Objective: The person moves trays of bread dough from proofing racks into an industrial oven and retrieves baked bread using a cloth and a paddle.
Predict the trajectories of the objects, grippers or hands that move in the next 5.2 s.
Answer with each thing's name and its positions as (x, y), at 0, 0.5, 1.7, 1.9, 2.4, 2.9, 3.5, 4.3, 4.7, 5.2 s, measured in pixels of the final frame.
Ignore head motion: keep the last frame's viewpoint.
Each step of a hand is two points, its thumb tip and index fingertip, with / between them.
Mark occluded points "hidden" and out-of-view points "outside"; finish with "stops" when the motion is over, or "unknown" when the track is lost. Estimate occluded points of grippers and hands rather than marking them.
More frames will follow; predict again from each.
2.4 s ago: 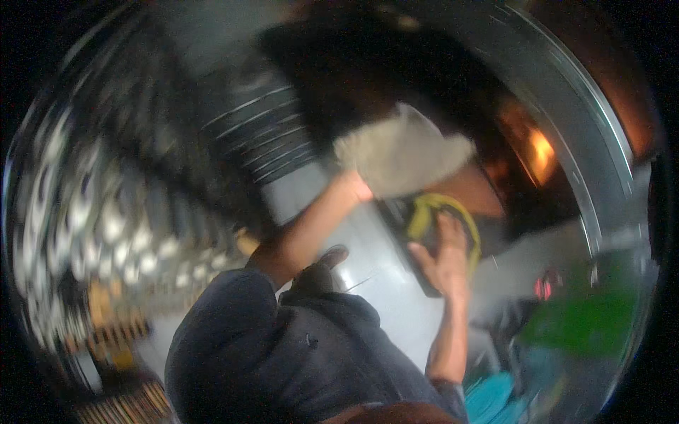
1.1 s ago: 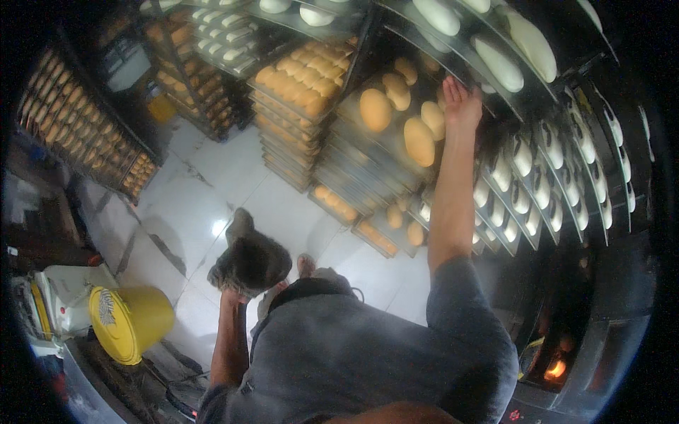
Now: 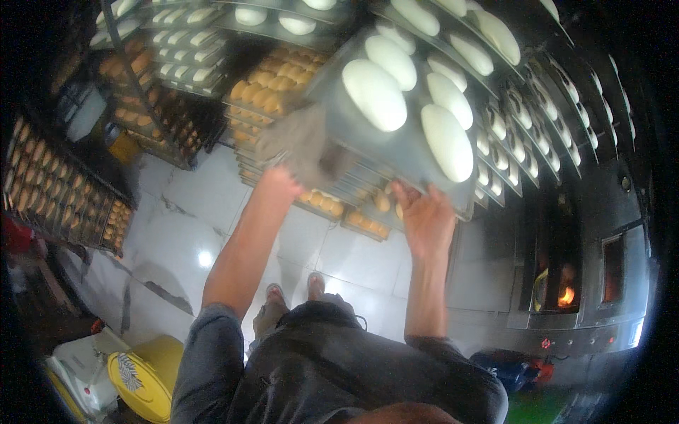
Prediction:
beige cloth: (297, 146) (250, 332) (539, 208) (540, 201) (556, 214) (559, 216) (530, 208) (442, 250) (324, 268) (337, 256)
metal tray of six oval dough loaves: (408, 111) (388, 225) (571, 226) (569, 224) (569, 229) hidden hidden (578, 240) hidden hidden
left hand: (347, 136)/(334, 111) (276, 338)/(267, 329) (542, 221)/(542, 209) (543, 208)/(543, 200) (561, 219)/(560, 217) (557, 231)/(556, 225) (533, 224)/(527, 218) (448, 256)/(440, 250) (348, 275)/(339, 271) (329, 256)/(325, 253)
right hand: (432, 186)/(424, 174) (407, 342)/(401, 333) (550, 249)/(546, 245) (552, 235)/(548, 232) (562, 255)/(558, 257) (572, 295)/(579, 298) (613, 336)/(616, 339) (527, 280)/(538, 284) (526, 280)/(538, 283) (527, 278)/(540, 277)

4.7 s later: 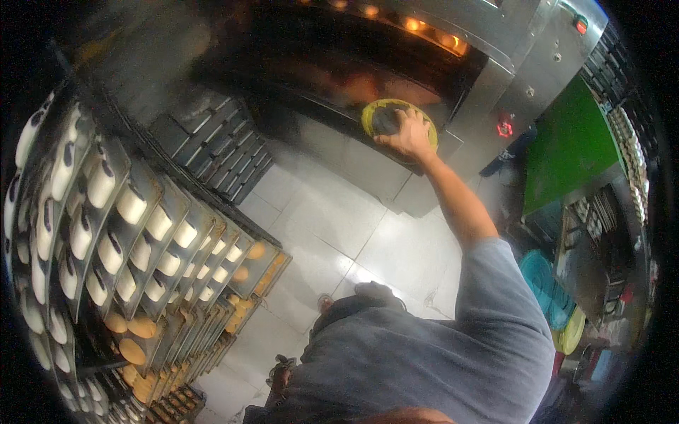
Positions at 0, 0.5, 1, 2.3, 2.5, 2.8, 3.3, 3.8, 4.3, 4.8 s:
beige cloth: (281, 371) (284, 333) (307, 372) (323, 389) (312, 389) (307, 391) (303, 379) (310, 383) (296, 349) (257, 377)
left hand: (294, 351)/(291, 353) (281, 343)/(278, 344) (309, 372)/(303, 372) (323, 377)/(328, 377) (318, 378)/(321, 381) (313, 385)/(312, 388) (309, 379)/(302, 377) (313, 379)/(308, 377) (310, 356)/(304, 356) (268, 373)/(263, 372)
right hand: (380, 140)/(399, 111) (377, 138)/(389, 108) (374, 139)/(379, 111) (385, 133)/(375, 106) (392, 139)/(383, 115) (383, 145)/(376, 116) (387, 145)/(380, 116) (372, 144)/(375, 111) (375, 124)/(379, 99) (186, 348)/(185, 344)

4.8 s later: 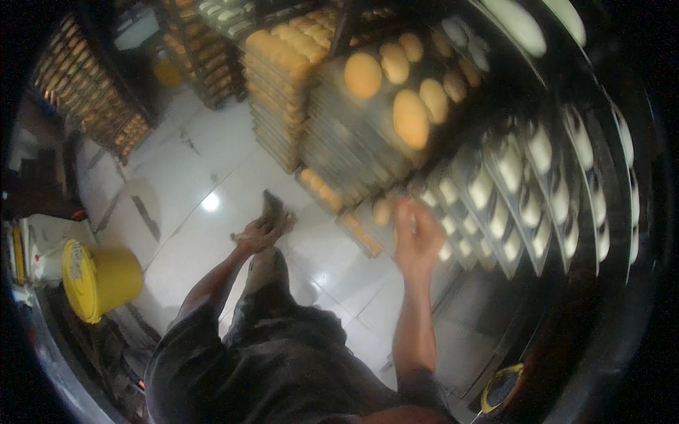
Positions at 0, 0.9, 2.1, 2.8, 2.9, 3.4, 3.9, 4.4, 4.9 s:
beige cloth: (267, 217) (237, 201) (218, 136) (277, 409) (323, 420) (473, 355) (529, 307) (551, 269) (563, 258)
metal tray of six plump dough rolls: (465, 45) (481, 56) (368, 120) outside outside (525, 395) (553, 348) (571, 306) (573, 273)
left hand: (274, 235)/(272, 225) (235, 200)/(242, 205) (262, 150)/(253, 122) (321, 413)/(315, 387) outside/(362, 397) (478, 368)/(493, 346) (544, 306)/(541, 310) (563, 264)/(561, 269) (570, 255)/(570, 262)
right hand: (411, 209)/(410, 204) (466, 68)/(471, 63) (341, 224)/(324, 214) unknown

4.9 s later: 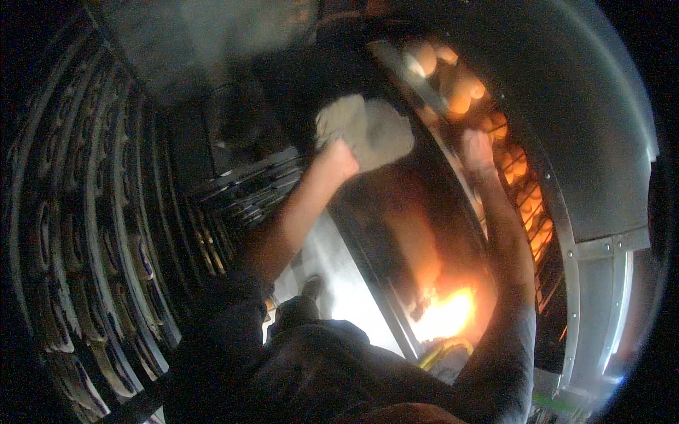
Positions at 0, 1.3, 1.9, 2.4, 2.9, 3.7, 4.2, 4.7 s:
beige cloth: (366, 132) (313, 405) outside outside (102, 423) outside outside (424, 332)
metal tray of six plump dough rolls: (437, 79) (502, 89) stops
metal tray of six oval dough loaves: hidden hidden (64, 374) (64, 374) (88, 408) outside outside (516, 372)
left hand: (371, 107)/(388, 112) (328, 412)/(325, 397) outside outside (95, 419)/(91, 411) outside outside (466, 353)/(476, 319)
right hand: (475, 151)/(476, 150) (308, 412)/(297, 394) outside/(149, 416) (72, 357)/(74, 349) outside/(109, 415) outside outside (479, 404)/(493, 382)

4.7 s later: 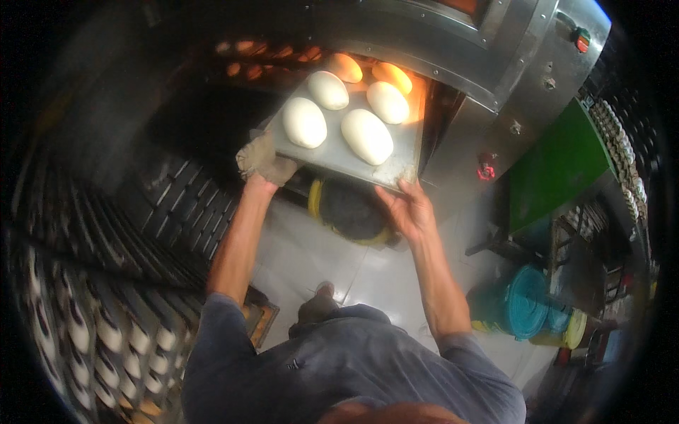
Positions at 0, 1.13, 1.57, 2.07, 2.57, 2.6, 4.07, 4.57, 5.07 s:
beige cloth: (263, 161) (365, 107) (280, 395) outside outside outside hidden hidden hidden
metal tray of six oval dough loaves: (350, 114) (397, 73) stops
left hand: (315, 152)/(300, 132) (378, 118)/(378, 122) (297, 379)/(274, 380) outside outside outside unknown
right hand: (403, 183)/(401, 164) (419, 262)/(399, 242) (334, 399)/(302, 396) unknown

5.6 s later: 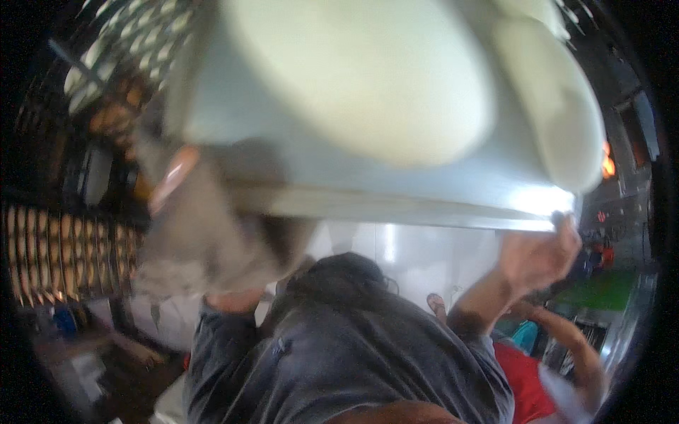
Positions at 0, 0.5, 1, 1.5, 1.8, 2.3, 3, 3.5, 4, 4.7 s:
beige cloth: (217, 228) (500, 182) (539, 128) (554, 91) (554, 78) (560, 89) (566, 97) (563, 96) (546, 95) (555, 128)
yellow-rimmed dark pot holder: (574, 158) (574, 158) (574, 158) (574, 158) (574, 158) (574, 158) (574, 158) (575, 159) (600, 186) (648, 224)
metal tray of six long dough loaves: (393, 101) (571, 177) (584, 137) (595, 103) (591, 94) (587, 90) (586, 99) (594, 114) stops
left hand: (248, 201)/(237, 191) (532, 199)/(540, 167) (560, 150)/(554, 129) (568, 107)/(559, 92) (565, 94)/(557, 80) (565, 82)/(565, 86) (572, 95)/(571, 98) (570, 103)/(570, 106) (551, 95)/(550, 96) (562, 125)/(561, 123)
right hand: (556, 234)/(566, 210) (575, 291)/(574, 284) (591, 209)/(590, 203) (590, 147)/(588, 143) (583, 130)/(578, 127) (578, 118)/(572, 114) (583, 119)/(578, 121) (569, 151)/(580, 153) (602, 188)/(605, 187) unknown

